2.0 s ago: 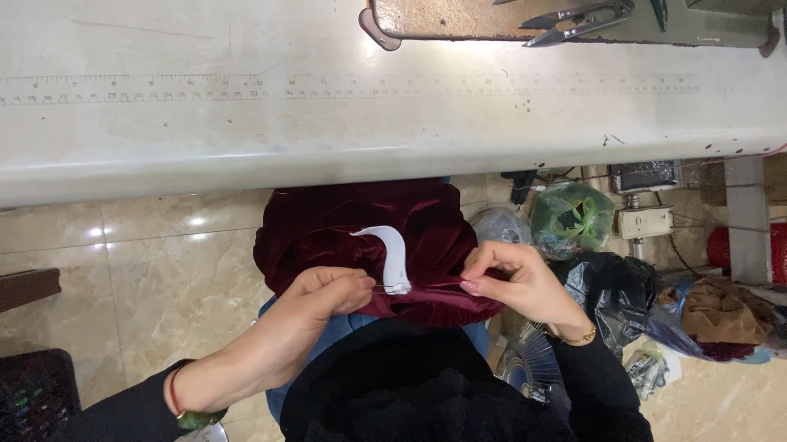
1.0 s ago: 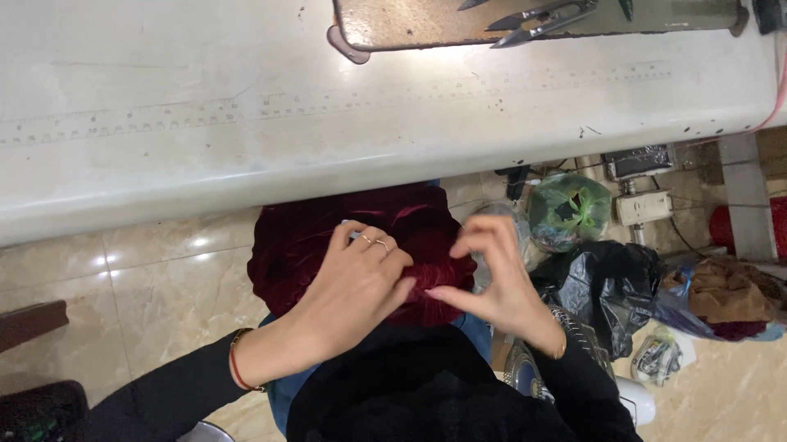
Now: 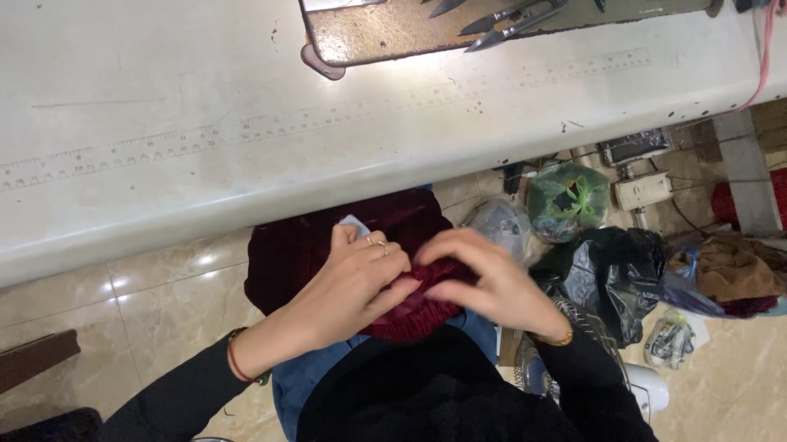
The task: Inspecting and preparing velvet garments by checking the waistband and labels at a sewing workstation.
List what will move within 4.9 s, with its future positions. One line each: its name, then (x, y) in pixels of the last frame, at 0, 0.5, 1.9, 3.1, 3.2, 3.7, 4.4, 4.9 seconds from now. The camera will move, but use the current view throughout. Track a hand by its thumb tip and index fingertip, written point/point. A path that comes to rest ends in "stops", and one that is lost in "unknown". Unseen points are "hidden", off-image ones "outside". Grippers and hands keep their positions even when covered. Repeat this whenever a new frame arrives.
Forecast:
burgundy velvet garment with white elastic: (369, 258) (381, 265) (375, 273) (377, 266) (371, 271) (367, 270) (382, 270) (380, 269)
left hand: (416, 286)/(402, 288) (353, 243)/(337, 275) (278, 216)/(273, 206) (312, 246)/(319, 228) (319, 255)/(327, 224) (371, 269)/(371, 259) (355, 240)/(374, 239) (320, 253)/(323, 241)
right hand: (429, 289)/(419, 256) (486, 252)/(500, 240) (466, 373)/(491, 336) (496, 262)/(487, 243) (457, 265)/(456, 243) (403, 263)/(407, 238) (477, 240)/(474, 223) (474, 330)/(462, 311)

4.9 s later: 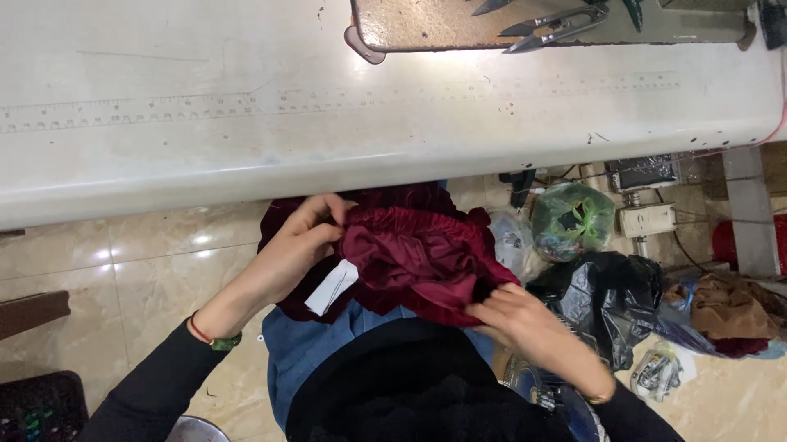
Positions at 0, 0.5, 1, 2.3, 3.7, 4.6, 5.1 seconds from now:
burgundy velvet garment with white elastic: (393, 255) (424, 255) (393, 261) (381, 259) (379, 263) (385, 254) (386, 255)
left hand: (339, 231)/(343, 219) (411, 267)/(424, 221) (412, 235)/(404, 207) (322, 247)/(319, 223) (384, 297)/(360, 268) (253, 235)/(264, 239) (222, 229)/(237, 238)
right hand: (478, 327)/(468, 308) (591, 323)/(578, 310) (433, 359)/(449, 347) (452, 258)/(439, 248) (520, 231)/(504, 213) (596, 205)/(544, 217) (621, 232)/(596, 226)

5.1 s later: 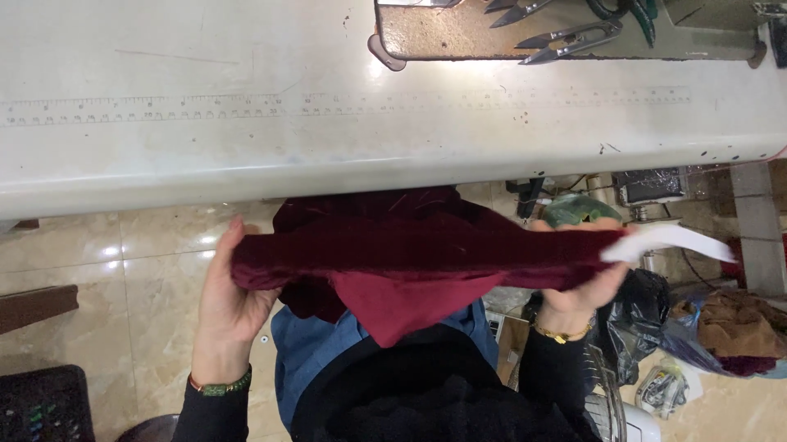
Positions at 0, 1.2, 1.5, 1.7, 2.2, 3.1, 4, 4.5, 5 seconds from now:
burgundy velvet garment with white elastic: (400, 258) (436, 246) (461, 244) (452, 242) (470, 239) (434, 240) (439, 249) (421, 252) (418, 258)
left hand: (241, 227)/(256, 236) (491, 304)/(494, 298) (528, 285)/(514, 244) (544, 291)/(529, 263) (534, 273)/(527, 261) (481, 297)/(464, 306) (441, 279)/(432, 260) (416, 258)/(393, 283) (394, 262)/(370, 264)
right hand: (634, 243)/(609, 236) (573, 240)/(587, 227) (657, 263)/(658, 257) (652, 273)/(659, 269) (675, 286)/(664, 280) (488, 316)/(493, 299) (516, 298)/(507, 278) (506, 282)/(529, 281) (487, 293)/(485, 274)

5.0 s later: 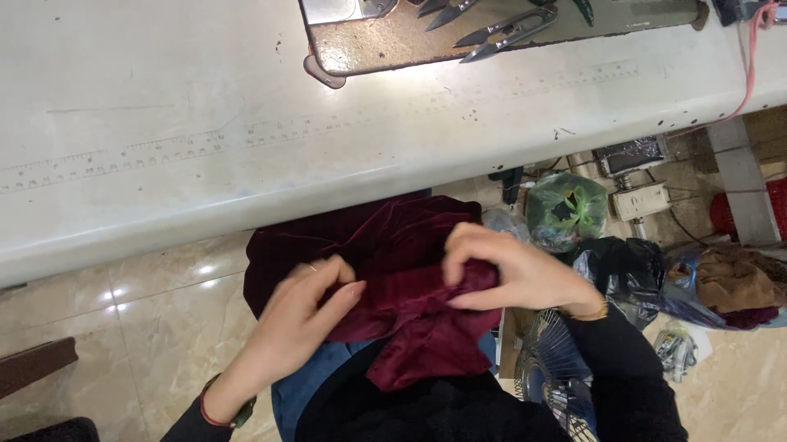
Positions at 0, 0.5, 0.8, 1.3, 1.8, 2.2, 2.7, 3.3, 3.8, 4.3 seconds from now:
burgundy velvet garment with white elastic: (381, 276) (360, 282) (356, 284) (366, 278) (378, 266) (363, 259) (364, 273) stops
left hand: (359, 283)/(335, 289) (348, 282)/(350, 270) (327, 256)/(334, 261) (319, 279)/(309, 267) (320, 277)/(333, 267) (365, 288)/(341, 275) (281, 282)/(249, 282) (337, 285)/(318, 246) (345, 283)/(303, 312) (320, 279)/(292, 298)
right hand: (454, 302)/(450, 283) (430, 261)/(415, 254) (404, 301)/(400, 275) (445, 264)/(440, 279) (448, 232)/(435, 219) (365, 304)/(370, 292) (446, 260)/(460, 257) (404, 303)/(394, 276) (421, 288)/(440, 282) (431, 285)/(432, 274)

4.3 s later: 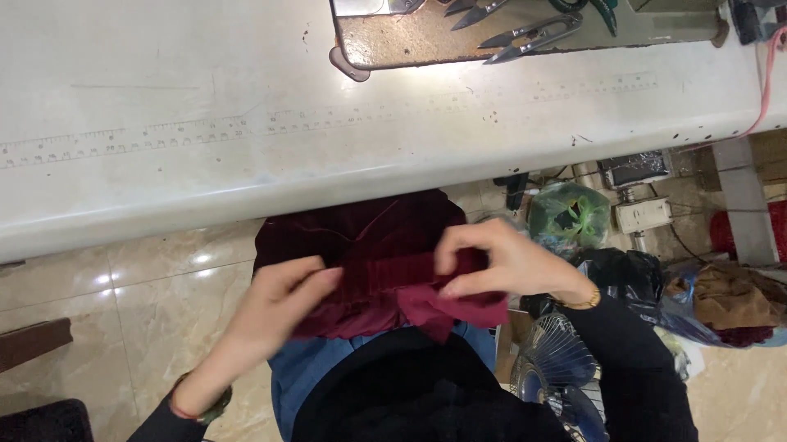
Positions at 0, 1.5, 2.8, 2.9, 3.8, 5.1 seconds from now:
burgundy velvet garment with white elastic: (375, 264) (367, 275) (363, 285) (360, 286) (318, 277) (329, 329)
left hand: (334, 270)/(305, 288) (314, 245)/(297, 276) (328, 320)/(344, 260) (304, 325)/(315, 271) (57, 295)/(20, 300) (201, 426)/(217, 398)
right hand: (444, 281)/(446, 271) (455, 308)/(472, 289) (453, 280)/(440, 233) (467, 261)/(459, 235) (518, 168)/(476, 135) (374, 245)/(367, 245)

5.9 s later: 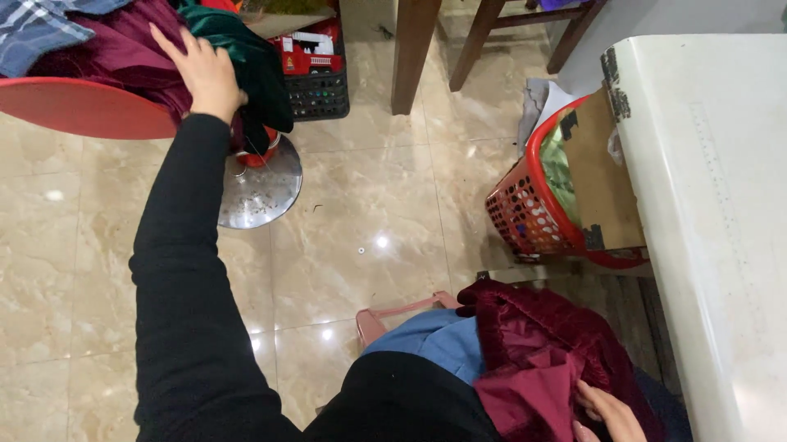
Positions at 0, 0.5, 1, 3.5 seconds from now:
dark green velvet garment: (246, 68) (243, 50) (233, 70) (171, 96)
magenta velvet garment: (129, 55) (129, 55) (136, 65) (45, 142)
red swivel stool with chrome base: (172, 133) (172, 133) (185, 132) (219, 147)
left hand: (250, 89)/(218, 42) (260, 89)/(258, 49) (212, 95)/(203, 83) (149, 51)/(30, 47)
right hand: (574, 423)/(576, 379) (563, 433)/(564, 392) (560, 440)/(563, 399) (568, 427)/(568, 388)

